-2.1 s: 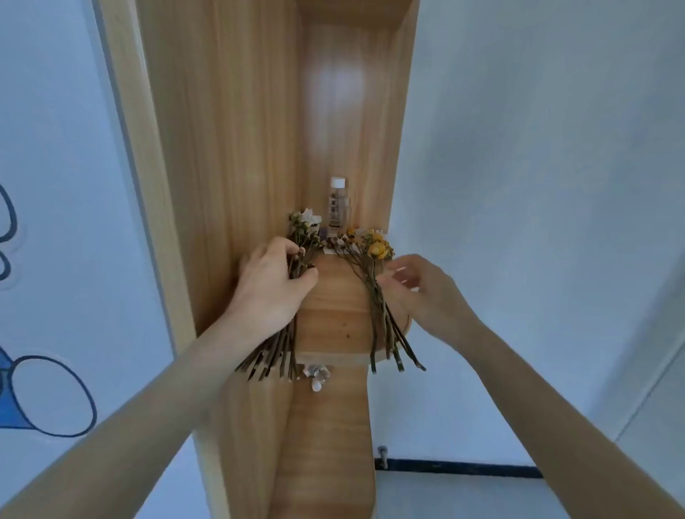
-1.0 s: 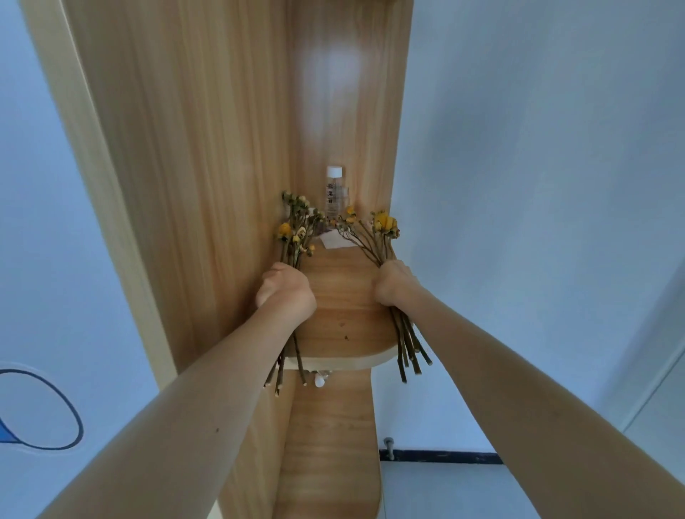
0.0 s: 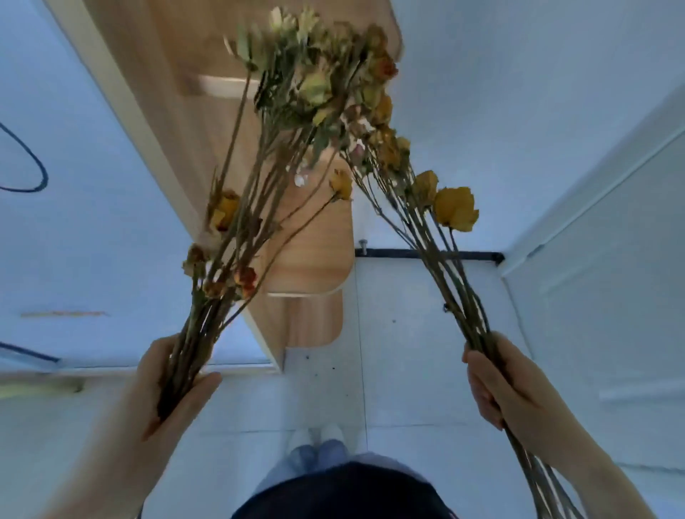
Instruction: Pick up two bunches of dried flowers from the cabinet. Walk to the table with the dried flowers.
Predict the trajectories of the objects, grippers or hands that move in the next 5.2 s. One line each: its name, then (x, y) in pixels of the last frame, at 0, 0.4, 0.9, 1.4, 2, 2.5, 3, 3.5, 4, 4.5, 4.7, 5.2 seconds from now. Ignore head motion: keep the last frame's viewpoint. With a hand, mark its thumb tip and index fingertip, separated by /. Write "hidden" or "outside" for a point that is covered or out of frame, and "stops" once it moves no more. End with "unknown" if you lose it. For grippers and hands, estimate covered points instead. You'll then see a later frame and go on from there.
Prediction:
bunch of dried pale and orange roses: (219, 289) (251, 411) (253, 405) (318, 423) outside outside hidden hidden hidden hidden hidden hidden
bunch of dried yellow roses: (462, 305) (423, 402) (412, 435) outside outside hidden hidden hidden hidden hidden hidden hidden
left hand: (215, 384)/(205, 361) (231, 469)/(235, 460) (238, 446)/(240, 441) (298, 458)/(296, 464) outside outside unknown
right hand: (472, 356)/(469, 367) (427, 433)/(437, 448) (409, 461)/(414, 477) outside outside unknown

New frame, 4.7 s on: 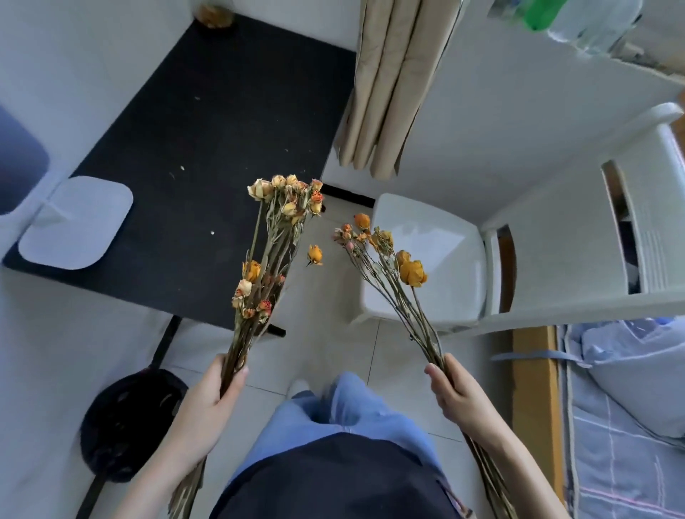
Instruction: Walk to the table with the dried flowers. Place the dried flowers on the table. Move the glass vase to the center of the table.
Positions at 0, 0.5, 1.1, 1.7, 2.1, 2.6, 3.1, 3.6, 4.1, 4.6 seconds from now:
bunch of dried pale and orange roses: (244, 332) (223, 255) (184, 213) (221, 106) (248, 59) (261, 63) (271, 76) (271, 76) hidden hidden
bunch of dried yellow roses: (429, 342) (387, 226) (329, 168) (309, 82) (284, 41) (269, 63) (277, 72) (277, 72) hidden hidden
glass vase with petals inside: (212, 10) (212, 10) (212, 10) (212, 10) (212, 10) (212, 10) (212, 10) (212, 10) (212, 10) outside
left hand: (247, 369)/(246, 378) (237, 287)/(236, 297) (208, 241)/(209, 247) (242, 131)/(244, 135) (265, 70)/(270, 75) (270, 66)/(273, 78) (261, 81)/(252, 85) (256, 59)/(252, 60) outside outside
right hand: (426, 366)/(441, 383) (390, 240)/(406, 246) (336, 181)/(352, 182) (316, 92)/(323, 99) (293, 47)/(296, 54) (277, 66)/(278, 72) (278, 68)/(278, 73) (273, 52)/(267, 56) outside outside

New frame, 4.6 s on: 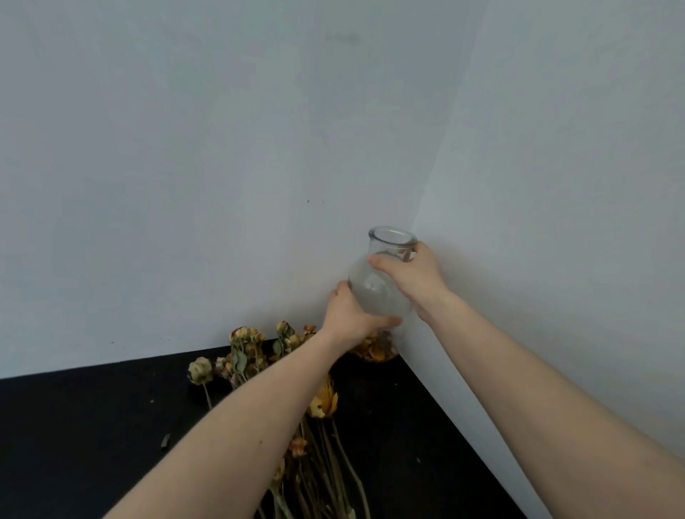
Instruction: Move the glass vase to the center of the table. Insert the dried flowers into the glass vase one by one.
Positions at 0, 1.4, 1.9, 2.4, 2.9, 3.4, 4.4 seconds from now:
dried stem with two small red buds: hidden hidden hidden hidden hidden outside (431, 359)

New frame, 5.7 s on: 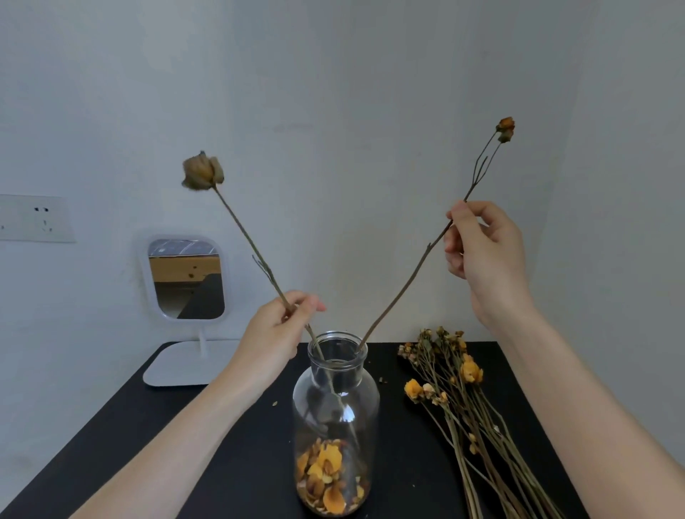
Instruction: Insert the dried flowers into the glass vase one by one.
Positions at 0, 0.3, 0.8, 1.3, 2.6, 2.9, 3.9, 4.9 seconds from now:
dried stem with one large pale rose: (280, 294) (299, 280) (297, 305) (298, 310) stops
dried stem with two small red buds: (425, 255) (414, 256) (362, 322) (353, 344) stops
long dried stem with leafy rose cluster: hidden hidden hidden hidden (457, 456) (457, 440) (452, 432) (394, 195)
short dried stem with yellow buds: hidden hidden hidden hidden hidden hidden (478, 417) (496, 310)
left hand: (313, 297)/(326, 308) (308, 272)/(319, 289) (299, 309)/(304, 307) (283, 446)/(287, 466) (459, 442)/(453, 462) (457, 424)/(450, 449) (455, 419)/(450, 445) (395, 235)/(413, 256)
right hand: (457, 201)/(447, 214) (443, 207)/(436, 219) (364, 300)/(365, 306) (366, 327)/(368, 325) (492, 435)/(497, 450) (504, 425)/(502, 436) (473, 413)/(474, 422) (493, 285)/(485, 293)

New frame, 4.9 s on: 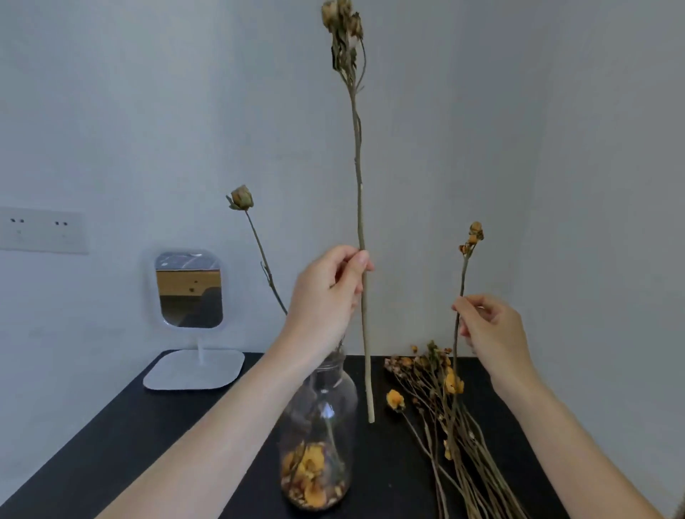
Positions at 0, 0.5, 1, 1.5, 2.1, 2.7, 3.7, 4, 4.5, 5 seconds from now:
long dried stem with leafy rose cluster: (361, 219) (264, 188) (295, 250) (312, 291) (325, 326) (333, 314) stops
short dried stem with yellow buds: (458, 319) (410, 326) (406, 332) (403, 336) (397, 325) (389, 279) (343, 348) stops
left hand: (363, 252)/(378, 268) (270, 213)/(284, 225) (304, 284)/(306, 290) (310, 298)/(314, 307) (326, 328)/(318, 340) (331, 386)/(322, 349) (347, 375)/(328, 343) (334, 400)/(310, 378) (426, 441)/(419, 447) (428, 424)/(420, 431)
right hand: (456, 298)/(449, 304) (407, 300)/(400, 303) (403, 307)/(398, 309) (398, 311)/(394, 313) (396, 302)/(390, 304) (393, 264)/(385, 273) (339, 335)/(344, 349) (368, 346)/(370, 336) (457, 430)/(461, 430) (454, 434)/(464, 435)

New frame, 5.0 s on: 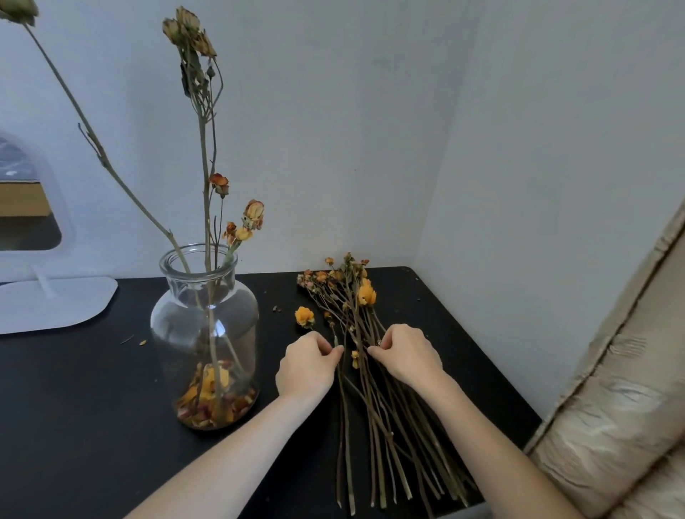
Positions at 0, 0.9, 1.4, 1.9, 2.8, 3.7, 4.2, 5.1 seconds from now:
thin dried stem with two yellow buds: hidden (363, 359) (365, 333) (374, 289) outside (187, 212) (184, 229) (177, 224)
long dried stem with one small bud: (372, 353) (404, 327) (418, 323) (423, 302) (373, 136) (338, 152) (327, 159) (379, 42)
left hand: (340, 339)/(332, 347) (364, 346)/(360, 360) (364, 319)/(366, 330) (377, 286)/(386, 292) outside (192, 220)/(195, 236) (203, 223)/(194, 234) (242, 290)/(216, 257)
right hand: (368, 345)/(377, 345) (389, 310)/(391, 314) (407, 301)/(407, 307) (417, 285)/(415, 287) (369, 151)/(357, 158) (334, 166)/(324, 170) (324, 169)/(314, 174) (324, 113)/(319, 116)

